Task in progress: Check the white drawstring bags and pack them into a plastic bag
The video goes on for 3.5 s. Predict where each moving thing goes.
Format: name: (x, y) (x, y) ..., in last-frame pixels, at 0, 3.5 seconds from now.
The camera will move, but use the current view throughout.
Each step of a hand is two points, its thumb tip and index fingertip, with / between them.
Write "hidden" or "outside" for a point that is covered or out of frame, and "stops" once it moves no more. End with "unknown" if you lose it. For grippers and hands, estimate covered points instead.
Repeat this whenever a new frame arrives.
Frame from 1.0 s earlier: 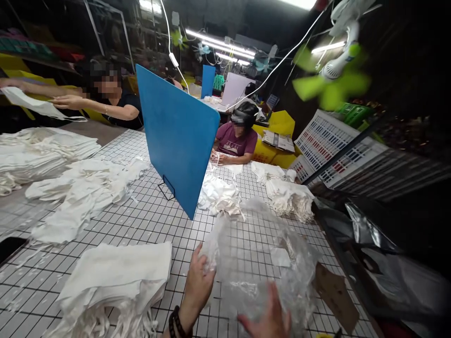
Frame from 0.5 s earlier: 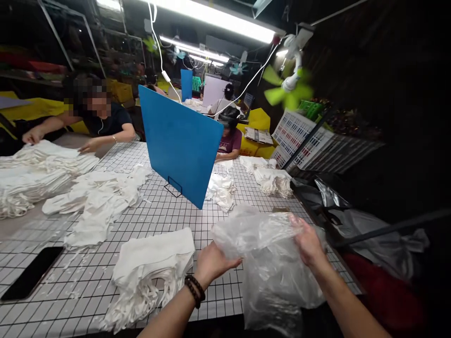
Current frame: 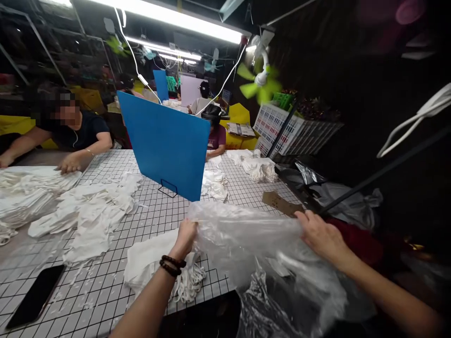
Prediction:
clear plastic bag: (264, 268) (259, 221)

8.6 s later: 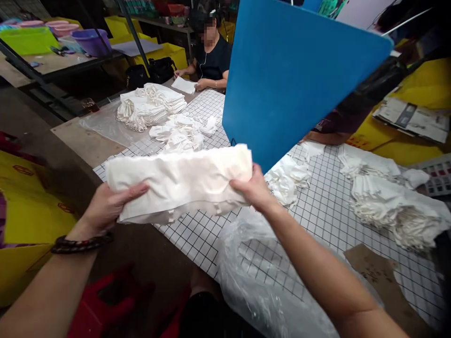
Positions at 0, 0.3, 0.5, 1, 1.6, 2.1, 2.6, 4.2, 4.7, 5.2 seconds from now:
clear plastic bag: (275, 277) (275, 277) (275, 277) (275, 277) (275, 277) (275, 277) (307, 281) (291, 284) (291, 284) (268, 272)
stack of white drawstring bags: (180, 183) (269, 195) (381, 296) (260, 279) (249, 263) (247, 260) (251, 258) (255, 258) (250, 256) (248, 255)
left hand: (150, 186)/(146, 175) (218, 250)/(202, 202) (314, 322)/(283, 266) (243, 289)/(237, 280) (234, 285)/(228, 276) (236, 281)/(229, 275) (240, 274)/(237, 271) unknown
right hand: (232, 182)/(246, 164) (341, 192)/(357, 147) unknown

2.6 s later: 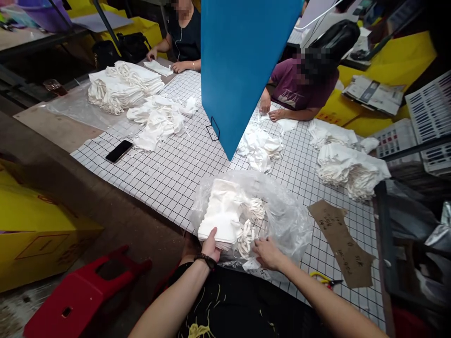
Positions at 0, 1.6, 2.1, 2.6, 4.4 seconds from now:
clear plastic bag: (264, 216) (261, 230) (261, 230) (243, 224) (216, 177)
stack of white drawstring bags: (229, 216) (232, 215) (228, 214) (227, 215) (201, 166)
right hand: (257, 256)/(256, 255) (212, 235)/(210, 217) (241, 216)/(238, 214) (255, 183)/(259, 179) (324, 209)/(320, 210)

